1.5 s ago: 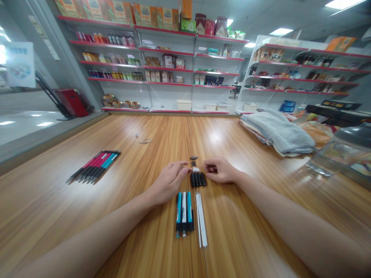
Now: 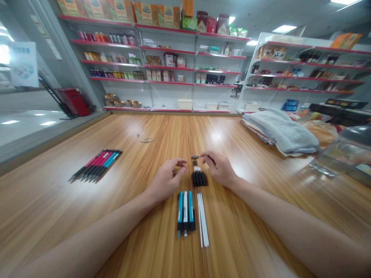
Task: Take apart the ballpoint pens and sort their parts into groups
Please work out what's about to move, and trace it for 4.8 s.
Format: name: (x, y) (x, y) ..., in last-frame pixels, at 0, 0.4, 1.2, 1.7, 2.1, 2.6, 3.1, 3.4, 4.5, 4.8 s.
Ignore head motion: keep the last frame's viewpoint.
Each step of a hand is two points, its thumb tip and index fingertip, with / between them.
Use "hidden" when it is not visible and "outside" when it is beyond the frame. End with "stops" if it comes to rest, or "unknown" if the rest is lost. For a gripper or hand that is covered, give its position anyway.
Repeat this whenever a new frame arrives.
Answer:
white pen barrel with black end: (210, 161) (200, 159) (190, 165) (178, 184) (165, 215) (159, 215) (166, 217) (166, 218) (170, 217) (166, 218)
left hand: (186, 169)/(187, 164) (188, 171)/(188, 164) (183, 166)/(186, 165) (176, 174)/(176, 177) (170, 200)/(172, 207) (178, 198)/(172, 196) (176, 199)/(170, 201) (179, 201)/(169, 204) (171, 199)/(174, 200) (173, 200)/(172, 202)
right hand: (208, 158)/(202, 156) (207, 161)/(202, 156) (202, 165)/(197, 162) (204, 166)/(199, 163) (204, 167)/(199, 164) (205, 166)/(199, 163) (205, 166)/(199, 164) (205, 166)/(199, 166) stops

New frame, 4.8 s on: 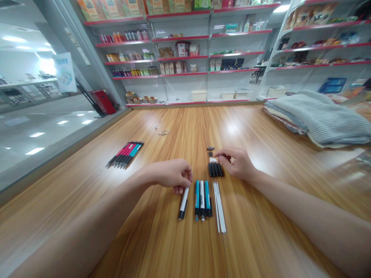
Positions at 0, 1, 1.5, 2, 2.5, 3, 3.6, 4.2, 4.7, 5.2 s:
white pen barrel with black end: (184, 202) (191, 200) stops
blue ballpoint pen: (134, 153) (134, 153) (134, 153) (134, 153) (134, 153) (137, 147) (172, 150) (202, 155) (202, 151) (196, 160)
black pen grip section: hidden hidden hidden hidden hidden hidden hidden hidden (186, 148) (193, 153)
left hand: (190, 187)/(190, 189) (193, 186)/(192, 188) (193, 186)/(193, 188) (194, 185)/(193, 188) (178, 161)/(170, 164) (139, 151)/(133, 151) (170, 153)/(168, 154) (196, 160)/(198, 154) (187, 149)/(190, 148) (201, 168)/(210, 161)
right hand: (220, 158)/(215, 158) (221, 157)/(216, 158) (221, 158)/(216, 159) (219, 163)/(216, 163) (220, 162)/(217, 164) (220, 161)/(218, 163) (220, 160)/(217, 163) (215, 158)/(211, 154) (216, 157)/(211, 153) (209, 169)/(212, 166)

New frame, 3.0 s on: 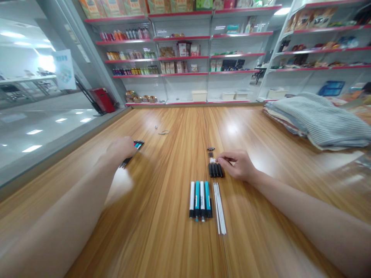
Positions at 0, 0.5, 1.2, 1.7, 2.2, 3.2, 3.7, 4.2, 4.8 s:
blue ballpoint pen: (137, 147) (173, 150) (204, 156) (205, 151) (197, 161) (204, 161) stops
black pen grip section: hidden hidden hidden (187, 149) (194, 153) (208, 162) stops
left hand: (139, 151)/(133, 150) (170, 153)/(168, 154) (196, 160)/(199, 155) (187, 149)/(190, 148) (202, 168)/(211, 162) (202, 164)/(203, 164) (201, 164)/(203, 164) (204, 166)/(204, 162) (205, 167)/(204, 164)
right hand: (220, 161)/(218, 164) (220, 161)/(218, 163) (215, 159)/(212, 155) (216, 158)/(212, 153) (210, 170)/(213, 167) (216, 162)/(227, 169) stops

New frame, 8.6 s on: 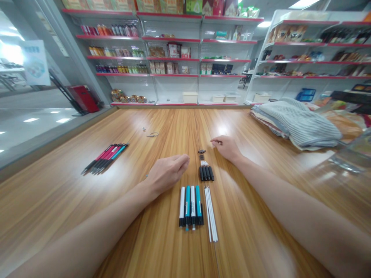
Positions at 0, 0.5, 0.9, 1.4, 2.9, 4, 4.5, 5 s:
small metal pen tip: (211, 141) (209, 145) (207, 147) (206, 149) stops
right hand: (215, 142)/(211, 142) (212, 146)/(210, 147) (211, 145)/(210, 147) (208, 147)/(210, 148) (211, 149)/(208, 151) (209, 150)/(204, 148) stops

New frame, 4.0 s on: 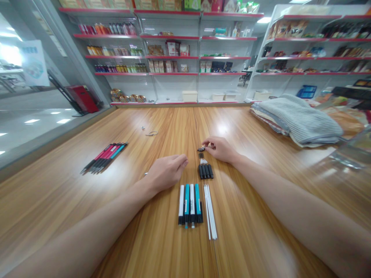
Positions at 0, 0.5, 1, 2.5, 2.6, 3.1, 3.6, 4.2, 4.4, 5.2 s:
blue ballpoint pen: (146, 174) (146, 174) (146, 174) hidden (197, 169) (196, 171) stops
left hand: (186, 163)/(184, 166) (186, 163)/(184, 166) (186, 163)/(184, 166) (196, 174)/(202, 167) (197, 174)/(197, 173) (194, 174)/(191, 177) (194, 173)/(192, 176) (193, 174)/(191, 179) (190, 175)/(189, 181) (190, 173)/(188, 178)
right hand: (208, 148)/(204, 146) (209, 148)/(202, 145) (209, 148)/(202, 146) (201, 172)/(206, 173) (203, 171)/(208, 174) (204, 171)/(207, 175) (204, 173)/(205, 172) (203, 172)/(211, 177) (203, 172)/(210, 177) (204, 172)/(205, 172)

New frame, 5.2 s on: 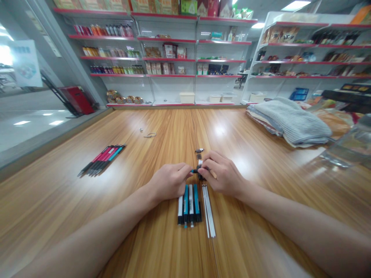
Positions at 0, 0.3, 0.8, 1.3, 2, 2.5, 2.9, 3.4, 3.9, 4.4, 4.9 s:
black pen grip section: (197, 171) (197, 171) (201, 171) (202, 170) (200, 169) (199, 170) (200, 170) (202, 167) (203, 166) (204, 165) (211, 158)
left hand: (188, 174)/(186, 178) (189, 174)/(187, 178) (188, 173)/(186, 177) (187, 174)/(186, 177) (191, 174)/(192, 172) (193, 176)/(190, 175) (193, 175)/(189, 174) (190, 172)/(188, 173) (190, 172)/(188, 172) (191, 172)/(185, 174) (188, 168)/(180, 173)
right hand: (202, 173)/(203, 172) (203, 173)/(205, 172) (204, 173)/(203, 169) (202, 173)/(203, 173) (203, 172)/(204, 173) (204, 169)/(208, 176) (202, 172)/(204, 173) (203, 170)/(204, 169) (204, 170)/(204, 169) (206, 167)/(205, 168) (211, 160)/(206, 158)

